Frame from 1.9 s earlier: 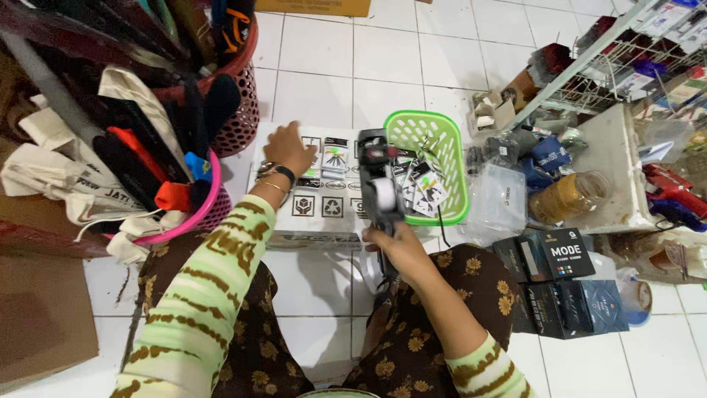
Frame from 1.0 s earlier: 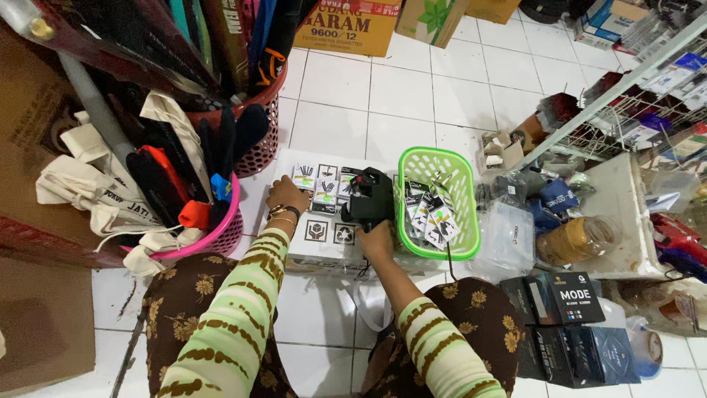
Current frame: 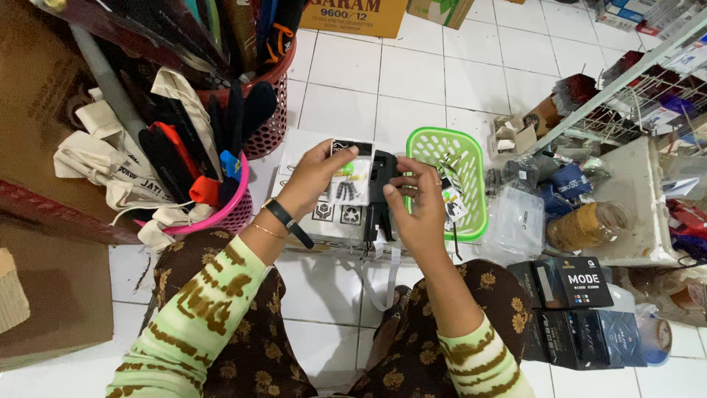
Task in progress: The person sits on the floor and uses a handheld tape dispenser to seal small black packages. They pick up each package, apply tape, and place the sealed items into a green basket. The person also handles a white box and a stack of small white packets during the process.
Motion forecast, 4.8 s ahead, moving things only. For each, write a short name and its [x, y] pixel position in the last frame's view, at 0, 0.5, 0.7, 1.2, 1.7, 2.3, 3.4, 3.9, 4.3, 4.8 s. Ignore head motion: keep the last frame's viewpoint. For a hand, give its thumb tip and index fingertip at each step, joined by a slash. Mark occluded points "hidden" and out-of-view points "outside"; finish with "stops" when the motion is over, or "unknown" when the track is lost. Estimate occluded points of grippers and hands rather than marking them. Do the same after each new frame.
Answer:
stack of black-and-white hook packets: [349, 174] [358, 175] [361, 177] [354, 178] [366, 185] [363, 188] [353, 175] [361, 181] [358, 182] [345, 166]
left hand: [356, 151]/[355, 150] [331, 135]/[380, 140] [356, 153]/[364, 140] [354, 163]/[362, 159] [384, 195]/[385, 176] [379, 180]/[380, 181] [369, 156]/[375, 165] [369, 161]/[376, 169] [370, 163]/[375, 168] [353, 141]/[366, 157]
right hand: [389, 186]/[401, 160] [361, 202]/[373, 167] [360, 201]/[371, 166] [358, 206]/[380, 173] [358, 208]/[385, 203] [356, 208]/[381, 205] [349, 206]/[365, 180] [368, 191]/[371, 186] [372, 190]/[372, 189] [374, 192]/[371, 177]

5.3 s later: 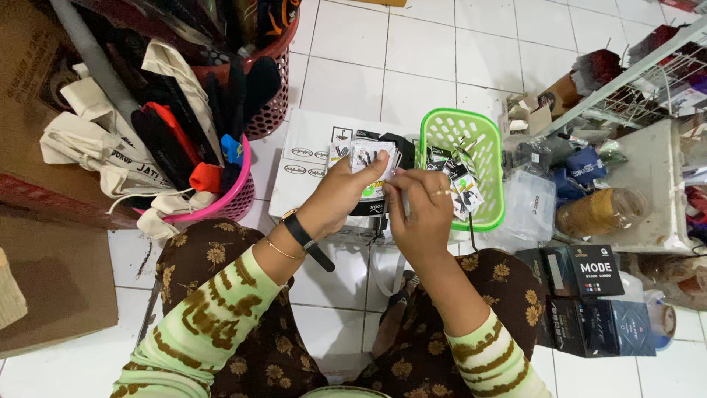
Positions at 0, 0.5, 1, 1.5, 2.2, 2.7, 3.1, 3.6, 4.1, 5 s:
stack of black-and-white hook packets: [372, 171] [379, 173] [370, 166] [375, 169] [372, 177] [373, 178] [371, 175] [337, 146] [337, 150] [349, 156]
left hand: [385, 154]/[388, 158] [391, 164]/[390, 172] [383, 143]/[385, 147] [385, 155]/[384, 131] [393, 165]/[387, 138] [395, 161]/[400, 133] [386, 171]/[400, 166] [339, 143]/[365, 99] [339, 147]/[361, 103] [357, 139]/[381, 120]
right hand: [386, 183]/[388, 182] [364, 206]/[390, 202] [372, 194]/[416, 158] [406, 177]/[407, 176] [388, 187]/[392, 184] [409, 177]/[410, 176] [416, 178]/[415, 176] [427, 173]/[428, 167] [352, 218]/[350, 218] [395, 160]/[393, 151]

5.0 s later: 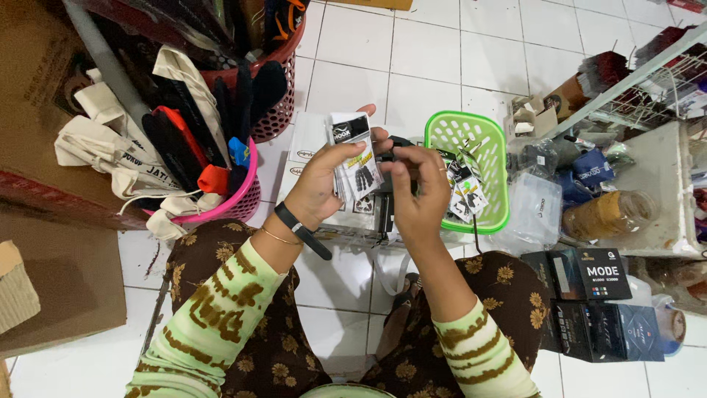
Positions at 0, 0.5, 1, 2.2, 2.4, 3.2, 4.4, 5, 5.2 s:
stack of black-and-white hook packets: [355, 158] [365, 156] [369, 159] [369, 150] [368, 151] [357, 144] [314, 139] [319, 146] [320, 147]
smaller stack of black-and-white hook packets: hidden hidden [391, 159] [411, 173] [413, 173] [419, 193] hidden hidden hidden
left hand: [362, 142]/[386, 124] [385, 176]/[378, 114] [386, 180]/[385, 113] [383, 166]/[382, 145] [382, 166]/[380, 143] [377, 161]/[378, 143] [330, 143]/[342, 123] [333, 145]/[347, 127] [336, 146]/[349, 129]
right hand: [399, 162]/[397, 153] [366, 189]/[383, 153] [384, 187]/[395, 157] [408, 171]/[408, 157] [410, 173]/[409, 157] [418, 193]/[408, 179] [358, 262]/[361, 244] [355, 254]/[354, 240] [357, 254]/[360, 245]

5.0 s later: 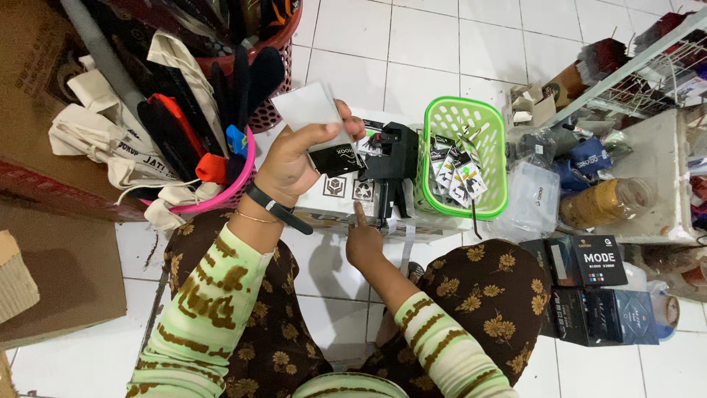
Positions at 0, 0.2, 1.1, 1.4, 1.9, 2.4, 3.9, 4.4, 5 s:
stack of black-and-white hook packets: [319, 128] [321, 129] [326, 131] [326, 133] [330, 135] [332, 138] [385, 204] [398, 217] [398, 197]
left hand: [334, 128]/[348, 109] [337, 129]/[349, 111] [341, 133]/[354, 113] [341, 135]/[354, 116] [345, 136]/[360, 118] [348, 140]/[362, 122] [392, 257]/[406, 182] [405, 267]/[417, 195] [409, 253]/[419, 150]
right hand: [355, 242]/[354, 228] [357, 242]/[360, 233] [333, 233]/[332, 196] [330, 236]/[339, 208] [339, 227]/[353, 221] [340, 230]/[366, 223] [407, 183]/[403, 167] [410, 190]/[396, 189] [406, 191]/[400, 165]

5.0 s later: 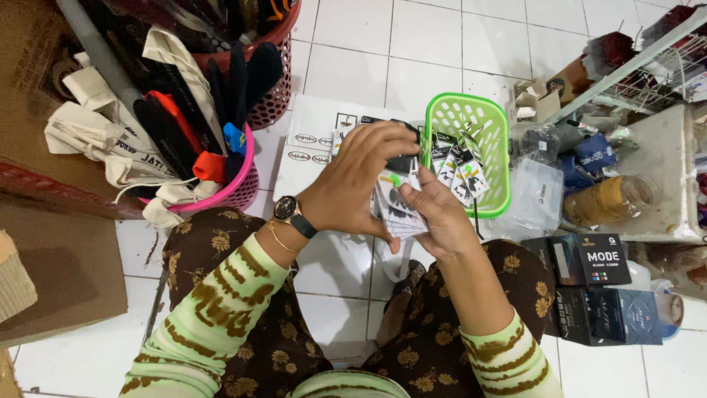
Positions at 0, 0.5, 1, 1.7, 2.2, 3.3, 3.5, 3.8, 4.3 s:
black price label gun: [404, 144] [404, 144] [404, 144] [404, 144] [404, 144] [398, 154] [393, 153] [392, 149] [383, 124]
stack of black-and-white hook packets: [398, 197] [391, 183] [389, 181] [382, 184] [388, 196] [348, 145] [339, 144] [340, 142] [351, 151]
smaller stack of black-and-white hook packets: hidden [422, 178] [439, 170] hidden hidden hidden hidden hidden hidden
left hand: [409, 256]/[419, 149] [396, 179]/[405, 185] [397, 168]/[403, 178] [398, 170]/[407, 167] [393, 183]/[408, 192] [362, 134]/[360, 133] [346, 133]/[350, 134] [345, 131]/[350, 132] [357, 149]/[356, 143]
right hand: [406, 190]/[400, 163] [412, 185]/[425, 156] [457, 168]/[456, 148] [416, 177]/[425, 141] [363, 241]/[418, 144] [370, 194]/[396, 190] [373, 187]/[401, 185] [377, 182]/[401, 177] [372, 178]/[401, 158]

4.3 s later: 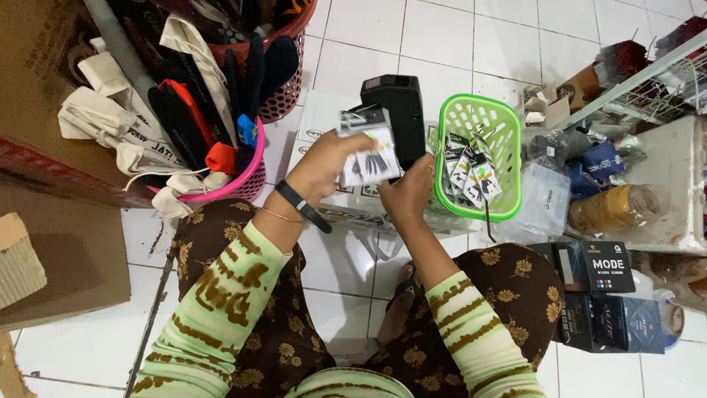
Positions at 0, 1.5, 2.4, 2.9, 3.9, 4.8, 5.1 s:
black price label gun: [400, 122] [421, 200] [588, 189] [529, 190] [469, 190] [579, 194] [553, 191]
stack of black-and-white hook packets: [368, 147] [364, 118] [466, 139] [427, 117] [428, 90] [465, 136] [435, 134]
left hand: [374, 146]/[373, 140] [377, 125]/[370, 118] [491, 140]/[451, 133] [432, 117]/[433, 105] [442, 105]/[431, 89] [485, 130]/[459, 147] [452, 124]/[446, 128]
right hand: [385, 176]/[416, 157] [399, 225]/[406, 229] [520, 199]/[499, 209] [468, 208]/[465, 212] [441, 222]/[448, 222] [513, 206]/[492, 215] [498, 204]/[482, 210]

